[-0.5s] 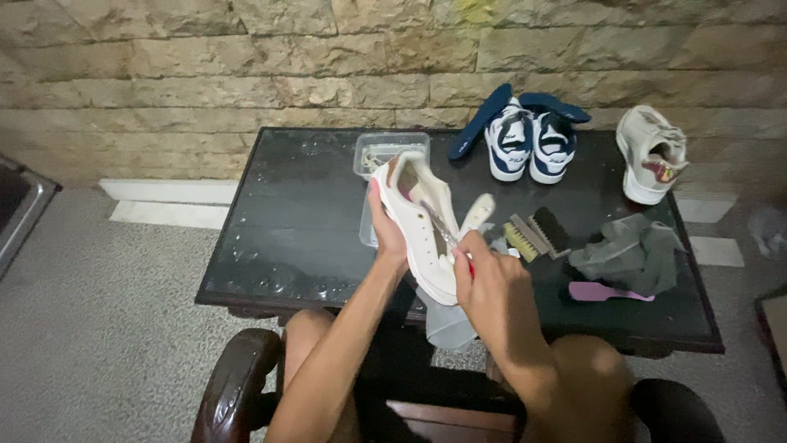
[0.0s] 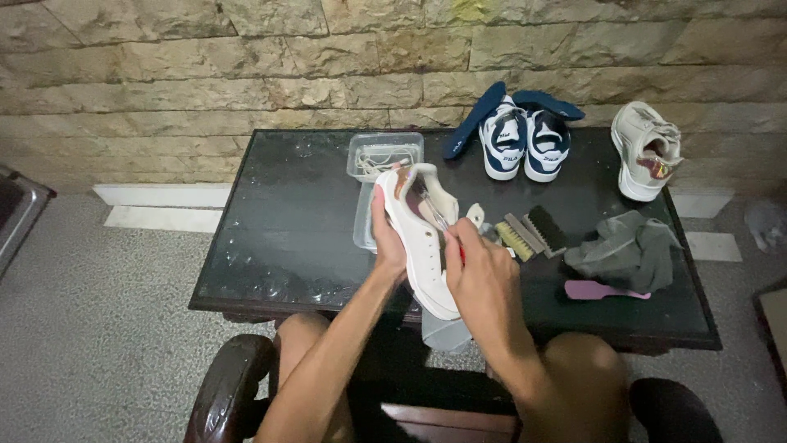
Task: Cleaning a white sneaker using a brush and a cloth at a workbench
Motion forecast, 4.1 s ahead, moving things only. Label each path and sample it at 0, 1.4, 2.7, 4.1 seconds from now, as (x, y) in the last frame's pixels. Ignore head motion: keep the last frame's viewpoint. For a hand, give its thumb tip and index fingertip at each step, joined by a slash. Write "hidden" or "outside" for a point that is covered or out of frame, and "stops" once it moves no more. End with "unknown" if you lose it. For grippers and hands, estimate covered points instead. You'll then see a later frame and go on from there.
white unlaced sneaker: (422, 240) (407, 273) (389, 192) (314, 160)
red-handled toothbrush: (448, 233) (531, 203) (465, 241) hidden
left hand: (377, 183)/(403, 163) (393, 191)/(426, 190) (350, 182)/(373, 167) (287, 164)/(316, 150)
right hand: (450, 238)/(450, 240) (469, 234)/(507, 229) (459, 235)/(456, 227) (413, 241)/(414, 240)

